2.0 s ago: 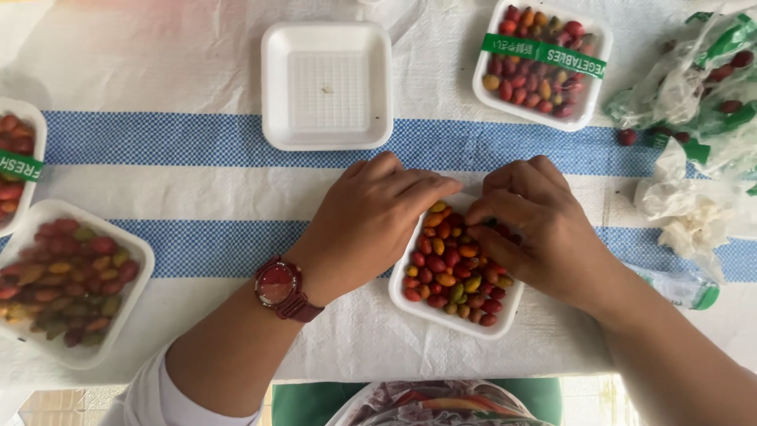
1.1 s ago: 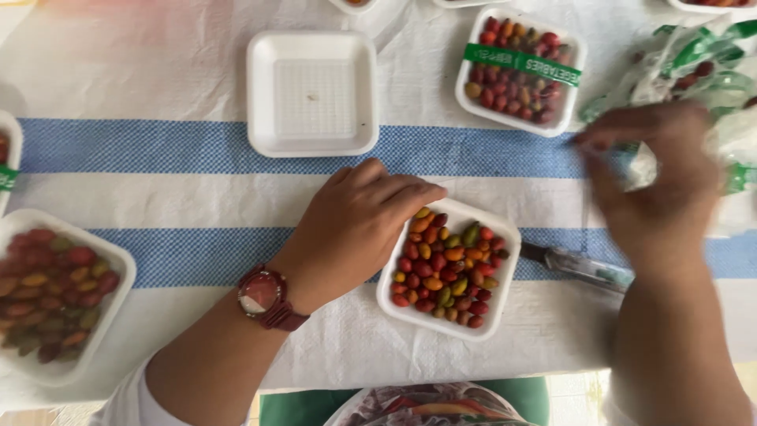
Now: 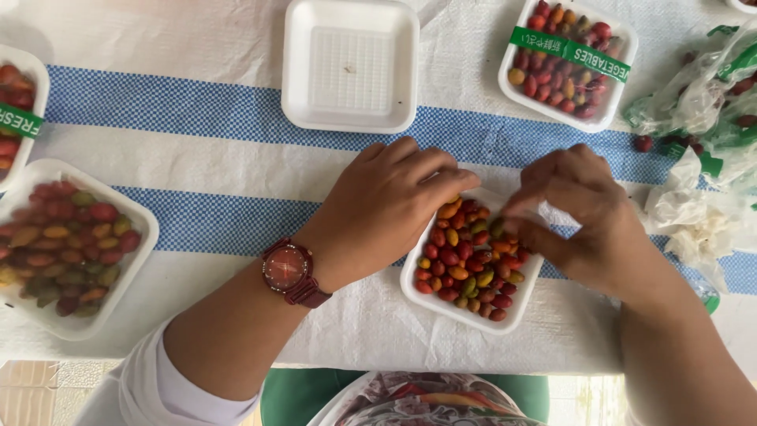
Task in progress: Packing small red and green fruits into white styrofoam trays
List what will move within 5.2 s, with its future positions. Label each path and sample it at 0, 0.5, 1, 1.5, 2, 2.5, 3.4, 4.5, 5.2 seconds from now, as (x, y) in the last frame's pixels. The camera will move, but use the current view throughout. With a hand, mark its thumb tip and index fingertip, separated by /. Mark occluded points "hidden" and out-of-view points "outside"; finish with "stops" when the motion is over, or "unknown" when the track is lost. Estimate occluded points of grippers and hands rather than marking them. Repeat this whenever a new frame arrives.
small dark red fruit: hidden hidden hidden hidden hidden hidden (514, 225) (685, 136) hidden
left hand: (442, 201)/(470, 178) (437, 196)/(470, 182) (441, 202)/(466, 185) (439, 197)/(469, 185) (438, 195)/(469, 183) (438, 198)/(470, 186) (425, 196)/(469, 178) (424, 200)/(472, 184) (427, 179)/(468, 168)
right hand: (503, 230)/(501, 218) (504, 257)/(499, 240) (696, 125)/(722, 111) (473, 240)/(472, 221) (483, 238)/(476, 216) (472, 238)/(468, 222) (507, 227)/(504, 214) (728, 138)/(714, 126) (505, 250)/(499, 235)

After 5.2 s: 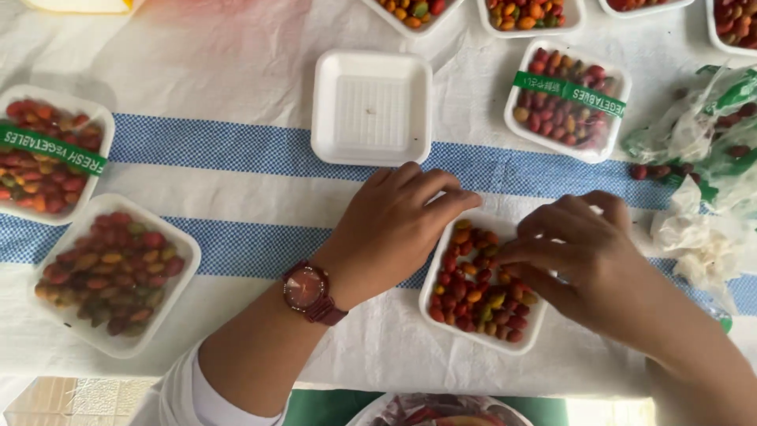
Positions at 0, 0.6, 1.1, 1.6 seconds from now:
right hand: (513, 275)/(507, 261) outside (525, 243)/(515, 232) (525, 232)/(512, 217)

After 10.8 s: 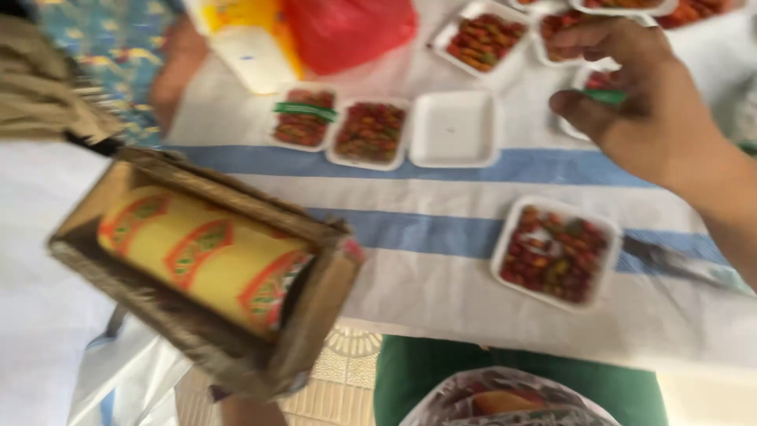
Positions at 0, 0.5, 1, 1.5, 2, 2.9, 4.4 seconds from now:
open white foam tray of red and green fruits: (556, 253) (556, 253) (562, 257) (572, 232) (570, 223) (566, 231) (572, 227)
right hand: (551, 105)/(556, 53) (689, 261)/(677, 256) (591, 204)/(562, 189) (643, 215)/(618, 196) (610, 215)/(581, 212) (573, 199)/(566, 191) (642, 170)/(642, 166)

